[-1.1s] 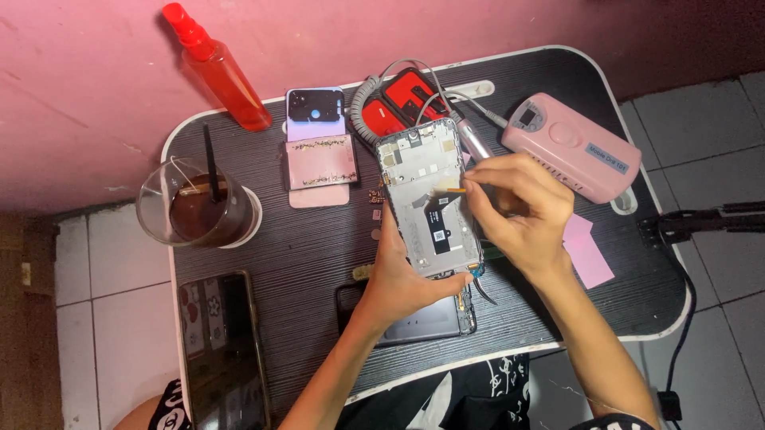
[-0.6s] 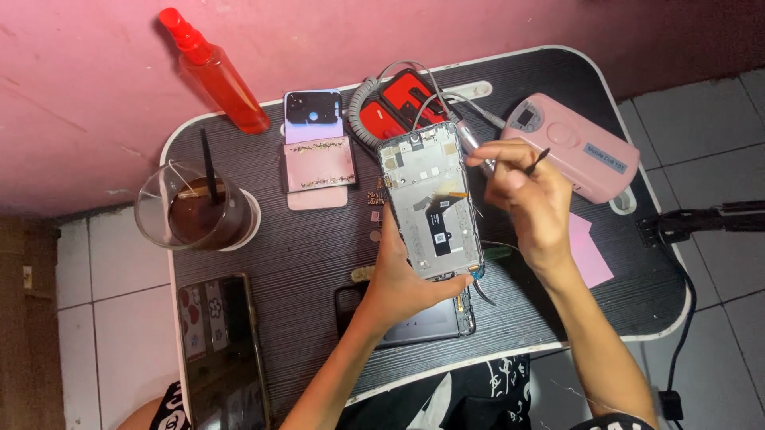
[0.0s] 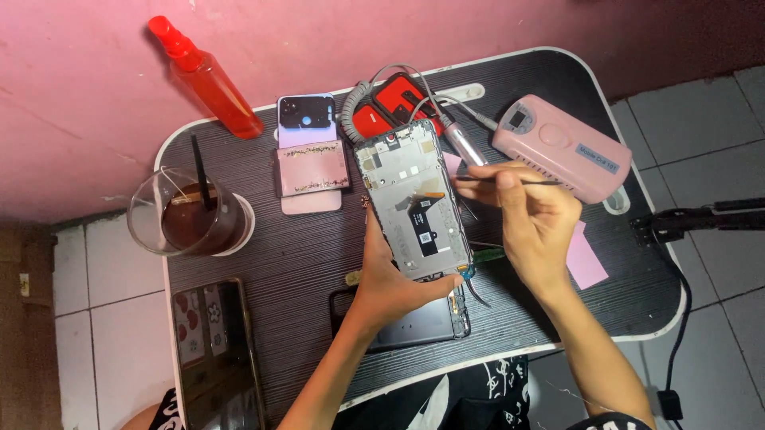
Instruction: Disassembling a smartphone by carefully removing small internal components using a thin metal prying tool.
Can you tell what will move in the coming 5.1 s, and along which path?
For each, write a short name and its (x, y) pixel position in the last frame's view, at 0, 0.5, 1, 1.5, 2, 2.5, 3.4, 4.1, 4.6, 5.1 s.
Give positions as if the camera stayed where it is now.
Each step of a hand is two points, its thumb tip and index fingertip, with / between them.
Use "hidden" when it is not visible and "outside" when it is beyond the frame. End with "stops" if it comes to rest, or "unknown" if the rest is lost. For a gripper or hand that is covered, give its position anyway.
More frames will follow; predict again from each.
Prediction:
thin metal prying tool: (509, 180) (503, 188) (500, 190) (495, 192) (498, 193) (497, 193) (496, 194) (483, 205) (492, 196) (488, 202)
right hand: (508, 173)/(476, 171) (490, 174)/(464, 179) (488, 175)/(460, 180) (483, 177)/(459, 181) (488, 176)/(461, 176) (484, 178)/(460, 176) (487, 178)/(463, 176) (472, 189)/(453, 181) (481, 180)/(462, 174) (478, 183)/(459, 172)

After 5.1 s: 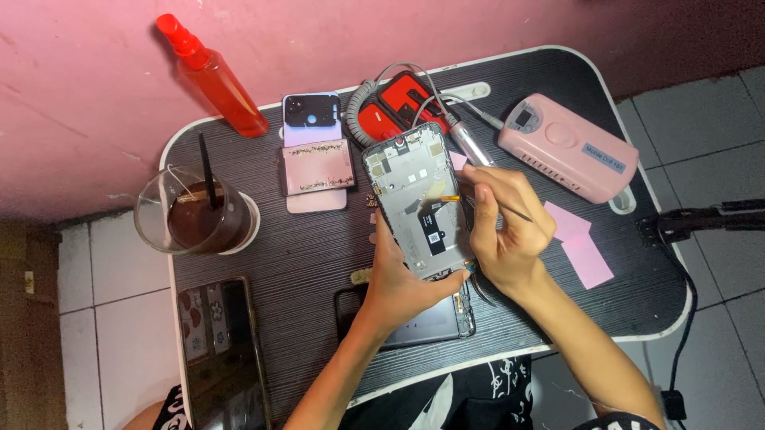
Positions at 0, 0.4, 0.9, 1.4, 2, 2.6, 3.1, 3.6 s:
opened smartphone frame with silver plate: (418, 202) (420, 203) (419, 201) (423, 200) (425, 202) stops
thin metal prying tool: (495, 201) (501, 197) (500, 190) (537, 149) (519, 167) (522, 171) (519, 169) (516, 167)
left hand: (462, 276)/(418, 200) (462, 276)/(419, 201) (462, 276)/(416, 203) (465, 281)/(417, 201) (464, 279)/(419, 204) (462, 281)/(427, 217) (463, 277)/(427, 211) (470, 275)/(424, 202)
right hand: (484, 181)/(466, 171) (492, 180)/(472, 171) (489, 174)/(469, 171) (545, 132)/(502, 137) (466, 174)/(466, 159) (463, 175)/(473, 165) stops

